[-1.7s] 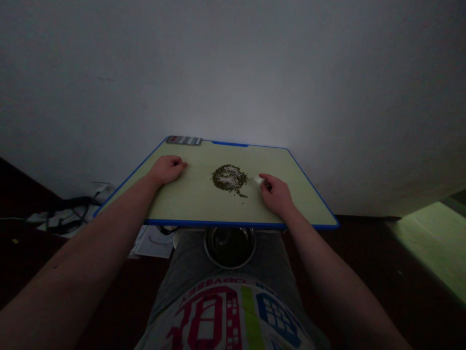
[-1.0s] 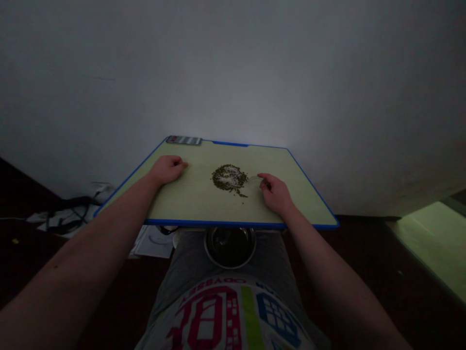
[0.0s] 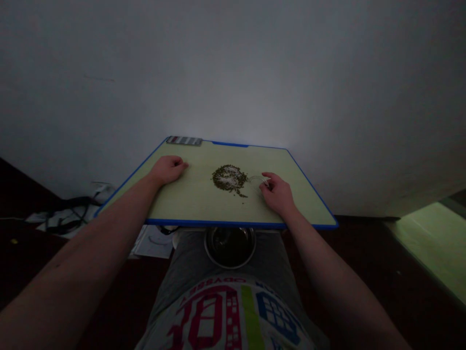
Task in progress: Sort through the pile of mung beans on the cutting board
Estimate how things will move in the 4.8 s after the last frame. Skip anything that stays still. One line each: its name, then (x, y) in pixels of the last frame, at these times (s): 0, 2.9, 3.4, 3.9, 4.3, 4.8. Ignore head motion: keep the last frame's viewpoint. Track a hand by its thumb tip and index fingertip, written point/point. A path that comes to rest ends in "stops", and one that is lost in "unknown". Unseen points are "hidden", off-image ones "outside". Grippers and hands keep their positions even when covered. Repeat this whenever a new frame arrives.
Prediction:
clear plastic protractor: (258, 181) (261, 194) (261, 194) (261, 194) (261, 194) (273, 202)
left hand: (187, 165)/(183, 171) (179, 156)/(170, 168) stops

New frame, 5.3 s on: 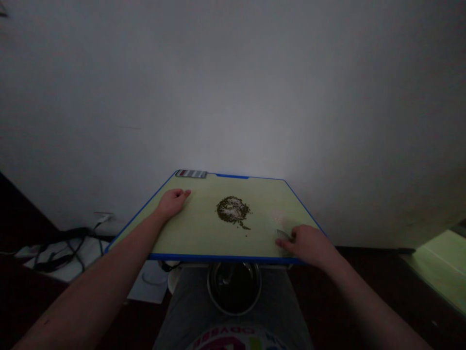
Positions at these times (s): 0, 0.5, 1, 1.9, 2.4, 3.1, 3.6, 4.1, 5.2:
clear plastic protractor: (283, 236) (281, 238) (241, 229) (261, 218) (276, 214) (253, 223) (253, 223) (261, 224) (281, 213)
small cluster of mung beans: (245, 227) (245, 227) (245, 227) (260, 219) (265, 221) stops
left hand: (190, 191)/(182, 202) (190, 191)/(182, 202) (190, 192)/(182, 202) (190, 191)/(182, 202) (184, 192)/(182, 200) (182, 197)/(184, 200) stops
right hand: (281, 241)/(296, 245) (288, 254)/(284, 238) (248, 237)/(243, 224) (267, 221)/(265, 212) (279, 219)/(278, 206) (259, 228)/(254, 224) (259, 229)/(254, 225) (265, 228)/(261, 223) (285, 214)/(283, 212)

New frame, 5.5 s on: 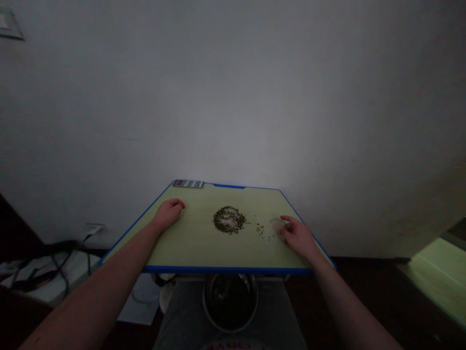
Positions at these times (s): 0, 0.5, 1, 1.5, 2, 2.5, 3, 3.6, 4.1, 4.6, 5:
clear plastic protractor: (277, 227) (285, 238) (281, 241) (271, 228) (267, 229) (266, 231) (266, 232) (266, 228) (267, 227) (260, 226) (262, 212)
small cluster of mung beans: (261, 230) (261, 230) (261, 230) (257, 232) (257, 233) (252, 235) stops
right hand: (283, 229)/(280, 218) (294, 242)/(288, 230) (289, 242)/(283, 230) (276, 231)/(272, 221) (275, 234)/(270, 222) (273, 236)/(269, 225) (273, 235)/(270, 224) (273, 233)/(269, 222) (275, 229)/(271, 219) (268, 229)/(263, 218) (268, 215)/(265, 207)

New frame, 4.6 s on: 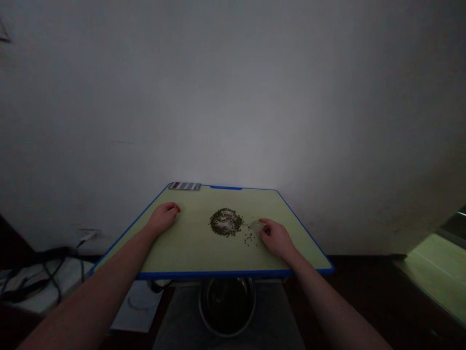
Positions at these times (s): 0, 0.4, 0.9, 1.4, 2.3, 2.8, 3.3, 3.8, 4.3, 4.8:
clear plastic protractor: (256, 228) (259, 214) (257, 223) (256, 231) (256, 227) (253, 226) (259, 219) (247, 218) (264, 230) (262, 233)
right hand: (264, 231)/(260, 220) (265, 217)/(262, 208) (264, 227)/(259, 217) (265, 233)/(259, 223) (265, 230)/(258, 220) (261, 229)/(256, 219) (266, 222)/(261, 212) (254, 219)/(250, 211) (273, 235)/(267, 225) (268, 236)/(264, 232)

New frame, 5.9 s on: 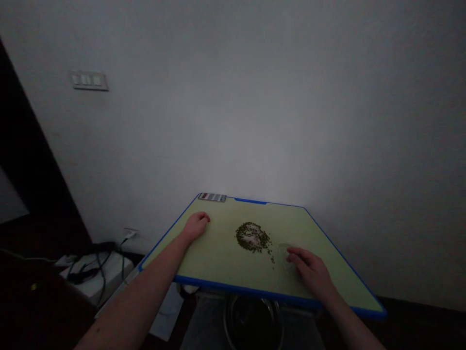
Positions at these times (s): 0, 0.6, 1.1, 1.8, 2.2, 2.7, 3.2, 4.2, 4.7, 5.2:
clear plastic protractor: (286, 256) (287, 251) (288, 250) (290, 248) (287, 246) (281, 222) (273, 232) (280, 252) (273, 275) (272, 283)
small cluster of mung beans: (272, 257) (272, 257) (272, 257) (272, 257) (272, 257) (272, 257) (272, 257) (272, 258) (267, 282) (262, 291)
left hand: (206, 220)/(210, 222) (206, 224)/(211, 223) (205, 218)/(205, 214) (206, 224)/(208, 224) stops

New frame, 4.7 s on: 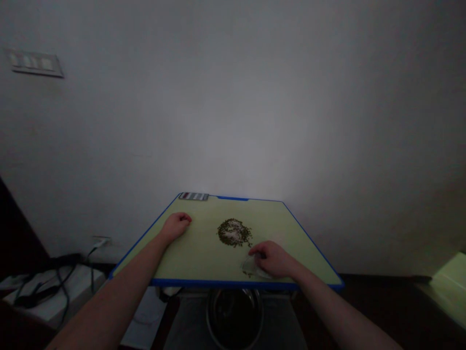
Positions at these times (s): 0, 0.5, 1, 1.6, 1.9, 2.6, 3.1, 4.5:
clear plastic protractor: (252, 265) (251, 274) (259, 238) (246, 259) (244, 267) (250, 265) (266, 231) (259, 231)
small cluster of mung beans: (247, 273) (243, 282) hidden hidden hidden hidden hidden hidden
right hand: (260, 262)/(250, 256) (260, 272)/(249, 264) (267, 238)/(260, 233) (255, 255)/(245, 251) (254, 264)/(244, 259) (259, 267)/(249, 260) (271, 231)/(268, 224) (267, 232)/(262, 225)

